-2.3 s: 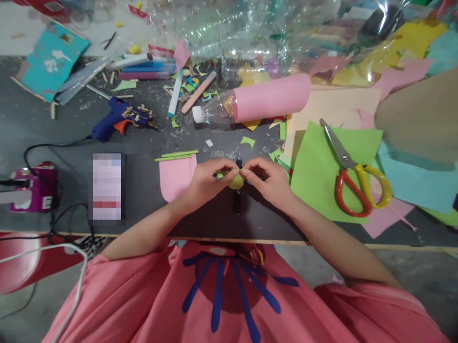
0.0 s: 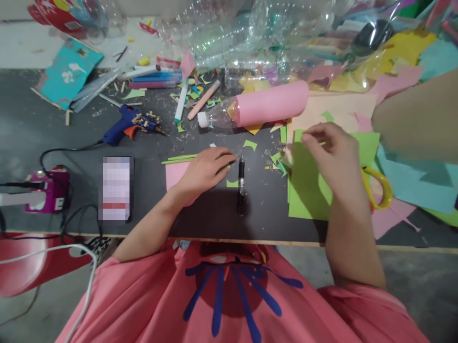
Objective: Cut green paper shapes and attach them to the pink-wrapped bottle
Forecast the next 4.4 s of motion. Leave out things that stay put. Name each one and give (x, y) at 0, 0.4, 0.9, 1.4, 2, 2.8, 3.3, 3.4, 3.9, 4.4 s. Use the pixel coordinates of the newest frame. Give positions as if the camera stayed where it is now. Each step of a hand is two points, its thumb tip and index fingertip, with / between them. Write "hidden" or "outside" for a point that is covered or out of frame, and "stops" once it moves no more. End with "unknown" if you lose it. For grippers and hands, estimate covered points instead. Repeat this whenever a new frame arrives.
small rounded green paper cutout: (225, 169) (224, 168) (223, 169) (220, 167) (213, 162) (204, 155) stops
large green paper sheet: (315, 181) (315, 181) (327, 179) (325, 183) (322, 184) (273, 191) (270, 186) (268, 186) (263, 186) (261, 184)
scissors with red and yellow handles: (371, 183) (371, 183) (371, 183) (371, 183) (371, 183) (302, 173) (298, 174) (298, 174) (298, 174) (294, 172)
black marker pen: (241, 186) (241, 186) (241, 186) (241, 186) (241, 186) (244, 179) (216, 167) (219, 168) (209, 175) hidden
left hand: (227, 167)/(236, 160) (217, 164)/(226, 165) (223, 163)/(227, 161) (222, 164)/(226, 156) (227, 169)/(238, 164) (236, 176)/(240, 171) (223, 169)/(222, 158) (229, 174)/(228, 157) (215, 163)/(214, 154) (232, 173)/(242, 162)
right hand: (299, 140)/(301, 143) (288, 161)/(304, 168) (292, 158)/(300, 160) (290, 156)/(300, 161) (301, 164)/(322, 170) (249, 167)/(265, 173) (236, 169)/(250, 176) (234, 169)/(246, 177) (236, 171)/(242, 178) (276, 168)/(274, 163)

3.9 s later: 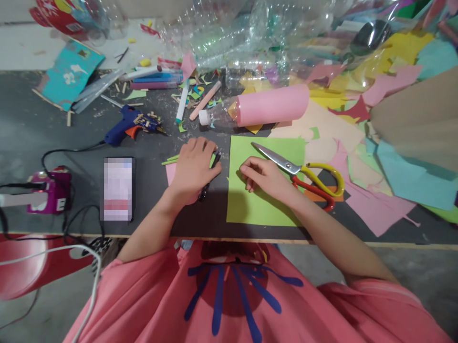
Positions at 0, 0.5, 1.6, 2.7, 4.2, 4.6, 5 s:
large green paper sheet: (266, 183) (264, 181) (261, 185) (275, 174) (263, 183) stops
scissors with red and yellow handles: (300, 172) (295, 170) (341, 160) stops
left hand: (217, 163)/(215, 153) (233, 172)/(243, 161) (247, 212)/(259, 195) (252, 224)/(267, 195) (250, 207)/(261, 199) (258, 207)/(259, 176) (259, 211)/(259, 179)
right hand: (238, 170)/(244, 177) (277, 166)/(276, 162) (264, 158)/(259, 148) (316, 182)/(321, 180) (270, 181)/(259, 172) (271, 178)/(259, 173) (269, 177)/(262, 176)

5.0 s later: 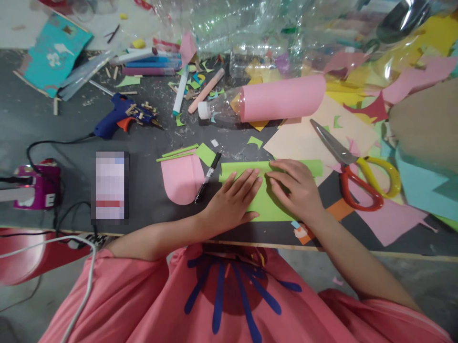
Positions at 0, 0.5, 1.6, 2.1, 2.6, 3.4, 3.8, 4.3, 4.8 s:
large green paper sheet: (266, 191) (266, 191) (266, 193) (263, 195) (269, 191) (261, 197) (266, 191) (269, 191) (278, 178)
left hand: (259, 214)/(261, 180) (258, 213)/(259, 179) (256, 209)/(258, 178) (255, 204)/(255, 180) (254, 200)/(254, 179) (243, 194)/(242, 172) (235, 192)/(237, 174) (231, 193)/(236, 175) (233, 169)/(241, 162)
right hand: (272, 179)/(265, 178) (272, 179)/(265, 178) (269, 183)/(259, 181) (266, 182)/(259, 186) (295, 182)/(281, 178) (261, 182)/(251, 179) (294, 184)/(283, 174) (306, 171)/(297, 161) (315, 139)/(302, 120)

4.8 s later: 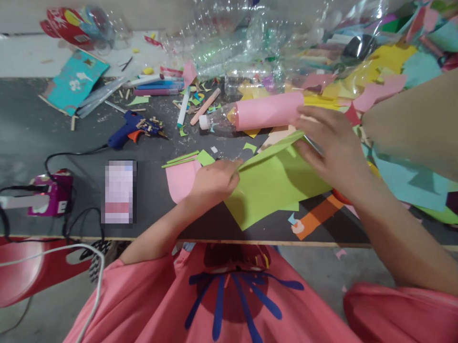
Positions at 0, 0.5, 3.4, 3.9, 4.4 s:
large green paper sheet: (272, 176) (255, 132) (219, 113) stops
scissors with red and yellow handles: (337, 163) (338, 164) hidden hidden (289, 206)
left hand: (233, 171)/(239, 165) (230, 160)/(237, 155) (228, 161)/(220, 137) stops
right hand: (299, 141)/(286, 126) (348, 177)/(343, 162) unknown

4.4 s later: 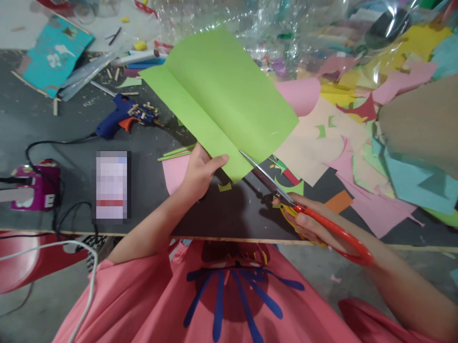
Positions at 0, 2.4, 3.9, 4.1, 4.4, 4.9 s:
large green paper sheet: (223, 101) (239, 112) (246, 128) (246, 128) (246, 125) (241, 127)
scissors with red and yellow handles: (293, 206) hidden hidden (282, 209) (279, 208) (277, 211)
left hand: (230, 157)/(222, 131) (243, 166)/(234, 154) (241, 165)/(232, 165) (242, 165)/(232, 167) (242, 164)/(230, 164) (227, 151)/(228, 150)

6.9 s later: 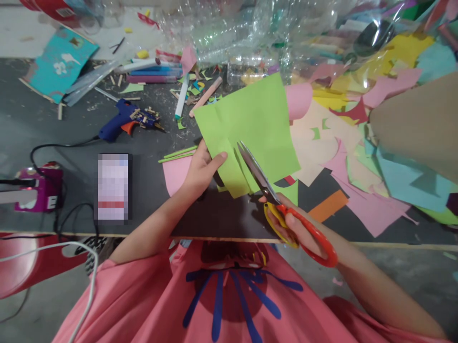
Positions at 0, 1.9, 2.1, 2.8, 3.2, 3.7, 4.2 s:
large green paper sheet: (250, 135) (273, 171) (278, 185) (276, 205) stops
left hand: (229, 153)/(223, 138) (223, 150)/(225, 149) (236, 165)/(234, 143) (235, 187)/(242, 184) (236, 174)/(233, 177) (236, 167)/(237, 166) (243, 182)/(247, 181)

